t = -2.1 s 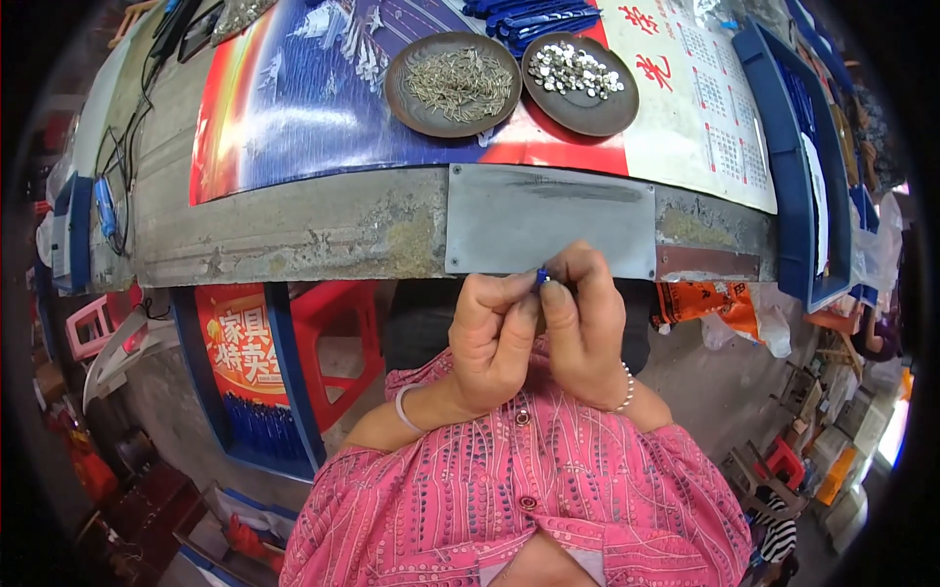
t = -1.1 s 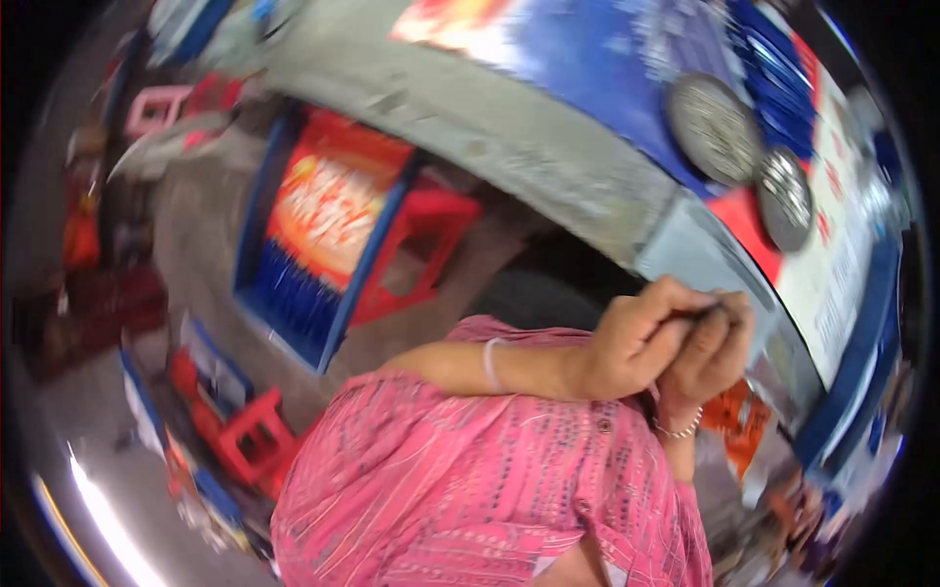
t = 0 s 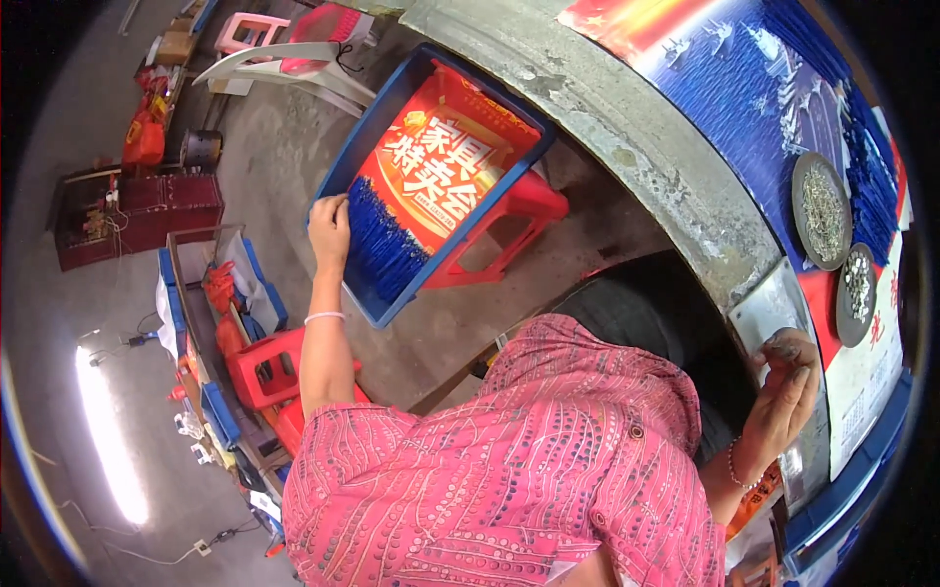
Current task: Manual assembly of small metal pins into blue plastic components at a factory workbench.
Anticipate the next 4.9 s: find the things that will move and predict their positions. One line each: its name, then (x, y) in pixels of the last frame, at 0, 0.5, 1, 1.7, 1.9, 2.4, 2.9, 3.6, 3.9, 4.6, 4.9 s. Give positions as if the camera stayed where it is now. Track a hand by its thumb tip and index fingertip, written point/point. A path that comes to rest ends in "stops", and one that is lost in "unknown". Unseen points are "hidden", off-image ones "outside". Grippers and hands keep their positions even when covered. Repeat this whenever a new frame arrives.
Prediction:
blue plastic stick component: hidden hidden hidden hidden hidden hidden outside (729, 293) (721, 323) (694, 334) (693, 323)
left hand: (346, 202)/(346, 198) (647, 118)/(671, 106) (804, 72)/(808, 61) (784, 59)/(787, 55) (769, 43)/(770, 38) (764, 33)/(763, 29) (763, 12)/(765, 6) (716, 307)/(727, 288) (708, 333)/(718, 317) (687, 343)/(697, 332) (684, 334)/(694, 321)
right hand: (807, 367)/(781, 353) (816, 408)/(811, 400) (797, 411)/(797, 412) (791, 403)/(797, 407) (785, 387)/(795, 394) (795, 382)/(801, 391) (789, 398)/(797, 402) (846, 284)/(864, 266) (857, 178)/(863, 161) (823, 79)/(818, 66) (820, 65)/(815, 50)

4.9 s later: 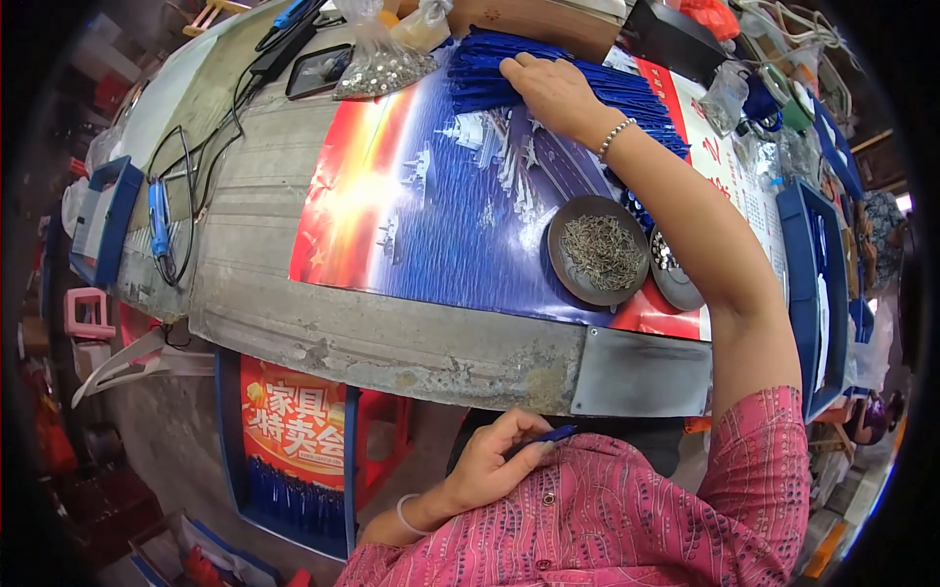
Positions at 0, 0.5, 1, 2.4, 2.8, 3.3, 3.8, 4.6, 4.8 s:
blue plastic stick component: (548, 436) (550, 435) (592, 448) (640, 426) (644, 432) (649, 441) (653, 416) (637, 443) (634, 434)
left hand: (546, 450)/(548, 432) (541, 448)/(546, 429) (588, 451)/(592, 442) (634, 437)/(642, 425) (638, 440)/(646, 432) (645, 445)/(654, 438) (650, 423)/(657, 411) (632, 447)/(643, 440) (626, 440)/(639, 430)
right hand: (529, 85)/(518, 75) (667, 240)/(670, 225) (704, 361)/(711, 351) (708, 352)/(714, 347) (709, 352)/(713, 348) (710, 351)/(711, 348) (707, 362)/(711, 357) (703, 351)/(707, 348) (704, 352)/(707, 349)

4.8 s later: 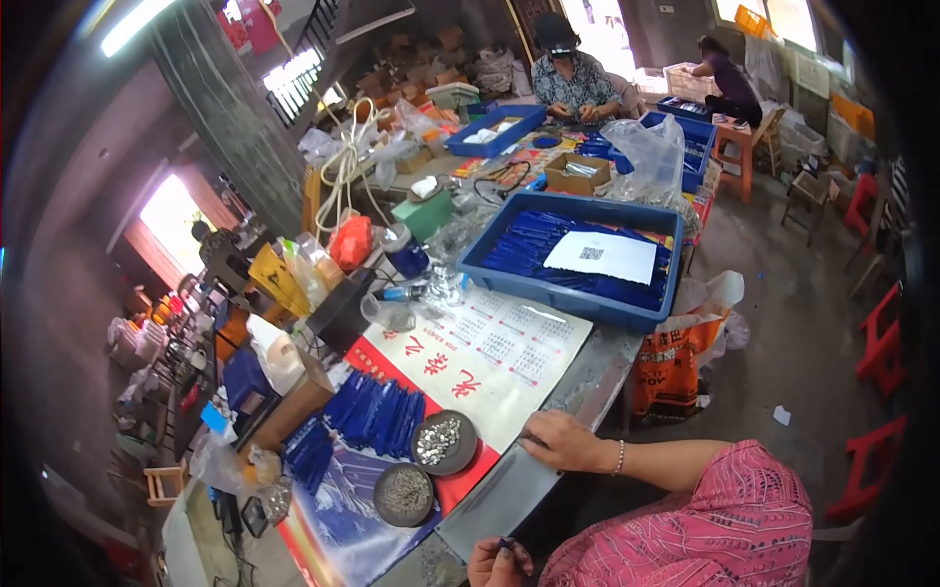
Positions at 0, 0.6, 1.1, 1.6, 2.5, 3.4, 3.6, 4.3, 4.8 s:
blue plastic stick component: (507, 544) (489, 544) (441, 547) (425, 542) (443, 554) (468, 545) stops
left hand: (508, 551)/(504, 541) (489, 551)/(487, 540) (443, 554)/(440, 545) (428, 550)/(426, 541) (446, 560)/(444, 554) (491, 535)/(476, 528) (487, 537)/(479, 530) (488, 541)/(478, 535) (485, 541)/(478, 539)
right hand: (525, 445)/(530, 437) (503, 449)/(495, 443) (415, 487)/(402, 477) (403, 486)/(404, 477) (388, 481)/(394, 472) (467, 516)/(486, 507) (471, 520)/(490, 507) (484, 528)/(491, 513) (486, 529)/(488, 513)

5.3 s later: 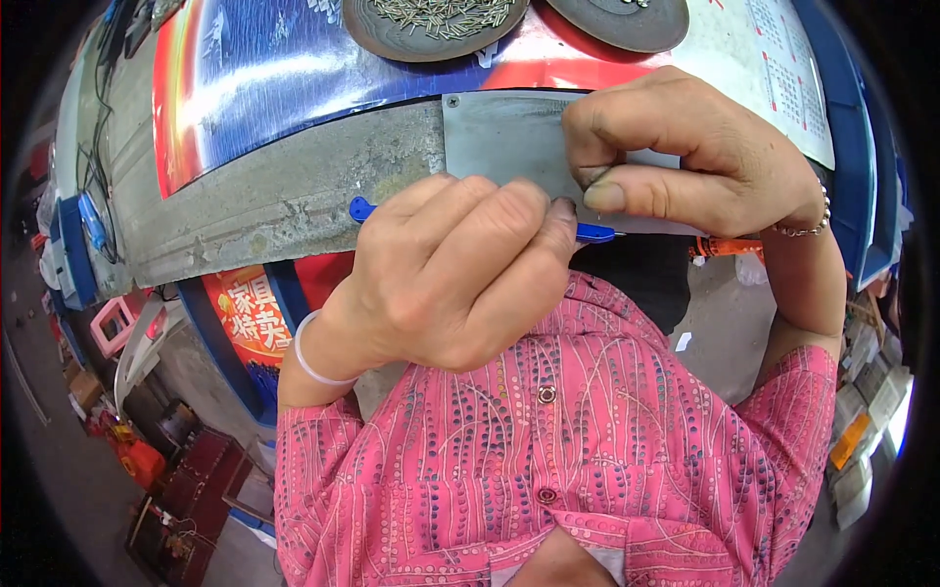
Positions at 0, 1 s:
blue plastic stick component: (483, 222) (490, 240)
left hand: (539, 227)/(540, 217) (546, 262)/(551, 244)
right hand: (602, 221)/(623, 185) (599, 273)/(601, 229)

